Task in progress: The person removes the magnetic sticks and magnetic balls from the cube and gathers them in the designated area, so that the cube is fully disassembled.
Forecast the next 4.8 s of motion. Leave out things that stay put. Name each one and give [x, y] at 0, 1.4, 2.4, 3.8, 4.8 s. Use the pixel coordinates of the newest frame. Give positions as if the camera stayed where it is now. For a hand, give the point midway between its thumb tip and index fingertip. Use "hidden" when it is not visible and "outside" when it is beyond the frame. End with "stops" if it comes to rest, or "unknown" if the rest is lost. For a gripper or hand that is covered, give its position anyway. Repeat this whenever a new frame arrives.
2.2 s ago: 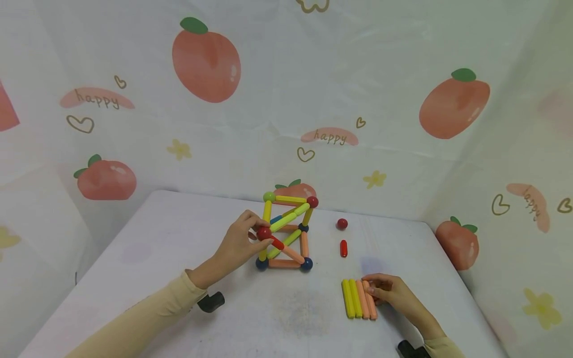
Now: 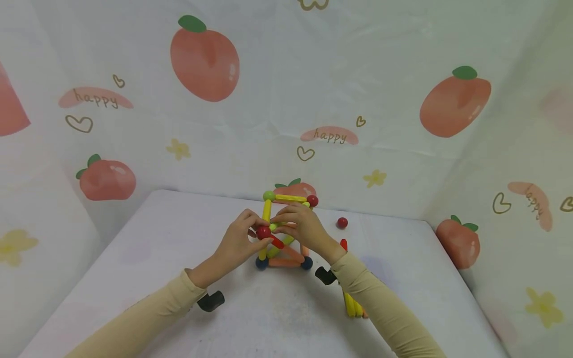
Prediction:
long lime-green magnetic stick: [278, 224] [304, 216] [366, 273] [379, 299] [378, 302]
right hand: [270, 229] [295, 204] [359, 258] [371, 281] [368, 282]

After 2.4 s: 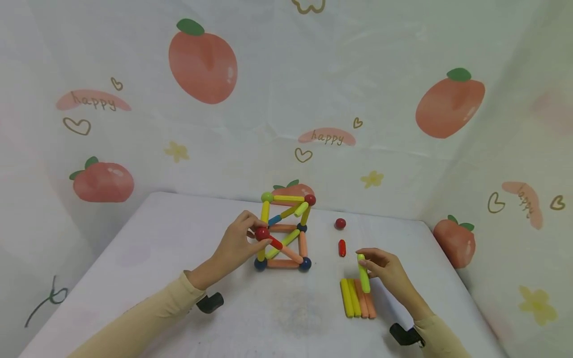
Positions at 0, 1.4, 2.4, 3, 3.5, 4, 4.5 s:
long lime-green magnetic stick: [364, 273] [376, 299] [375, 302] [377, 310] stops
right hand: [357, 258] [369, 282] [366, 282] [311, 217] [295, 213] [295, 207] [301, 196]

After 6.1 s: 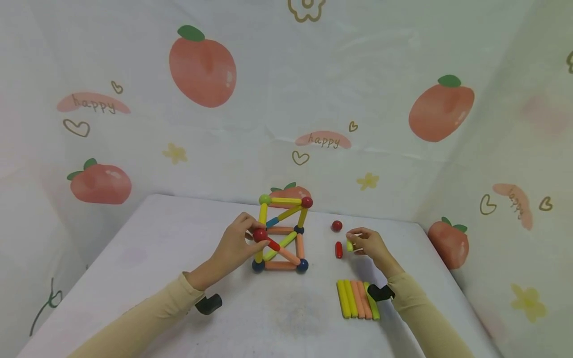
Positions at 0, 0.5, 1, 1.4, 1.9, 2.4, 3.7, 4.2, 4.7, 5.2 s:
short red magnetic stick: [273, 245] [273, 245] [273, 245] [273, 245] [273, 245] [273, 245] [270, 239] [271, 236] [280, 232] [319, 226]
right hand: [346, 235] [341, 245] [339, 246] [339, 246] [335, 245] [336, 244] [263, 241] [264, 238] [276, 227] [313, 218]

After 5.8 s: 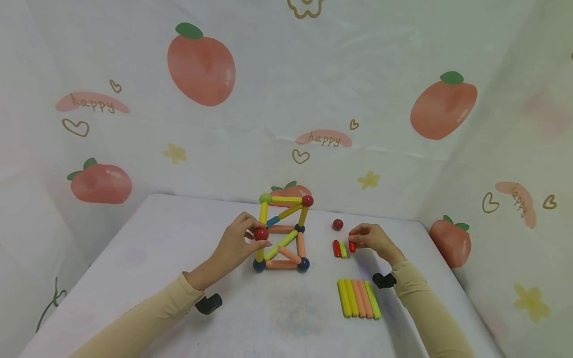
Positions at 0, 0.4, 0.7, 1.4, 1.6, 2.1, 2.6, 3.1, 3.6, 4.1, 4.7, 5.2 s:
long pink magnetic stick: [289, 255] [289, 255] [289, 255] [289, 255] [289, 255] [289, 254] [292, 249] [327, 229] [373, 264] [382, 296] stops
right hand: [348, 238] [346, 243] [344, 244] [346, 237] [329, 231] [282, 255] [286, 249] [323, 224] [371, 258] [376, 290] stops

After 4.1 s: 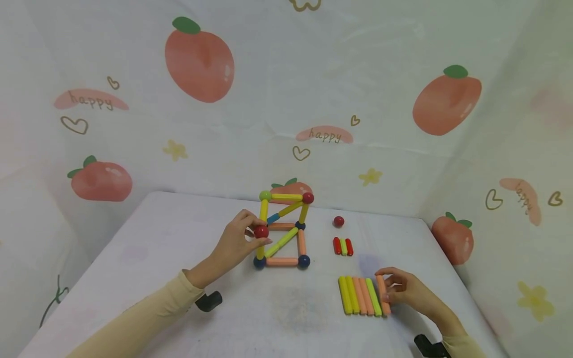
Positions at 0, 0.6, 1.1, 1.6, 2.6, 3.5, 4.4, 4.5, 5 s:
magnetic stick-and-ball cube: [283, 231] [283, 230] [283, 230] [283, 230] [279, 229] [273, 238] stops
red magnetic ball: [261, 232] [262, 231] [262, 232] [259, 232] [269, 235] [300, 233] [301, 232] [303, 231] [329, 211]
long yellow magnetic stick: [263, 211] [263, 211] [263, 211] [263, 211] [264, 214] [276, 230] stops
left hand: [265, 236] [265, 237] [265, 236] [257, 205] [261, 196] [247, 229] stops
right hand: [377, 288] [373, 287] [373, 287] [356, 252] [262, 235] [292, 237] [294, 233] [297, 231] [326, 209]

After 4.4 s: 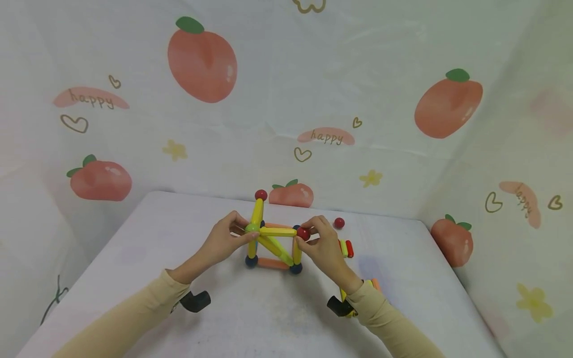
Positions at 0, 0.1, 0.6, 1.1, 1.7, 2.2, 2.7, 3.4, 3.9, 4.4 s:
red magnetic ball: [304, 234] [306, 233] [331, 213] [351, 213] [350, 223] stops
long yellow magnetic stick: [278, 232] [278, 232] [278, 232] [278, 232] [278, 232] [278, 232] [278, 232] [268, 223] [321, 240] [336, 281]
right hand: [296, 234] [299, 233] [328, 210] [351, 212] [349, 221] [358, 213] [291, 201] [264, 225] [314, 229] [331, 269]

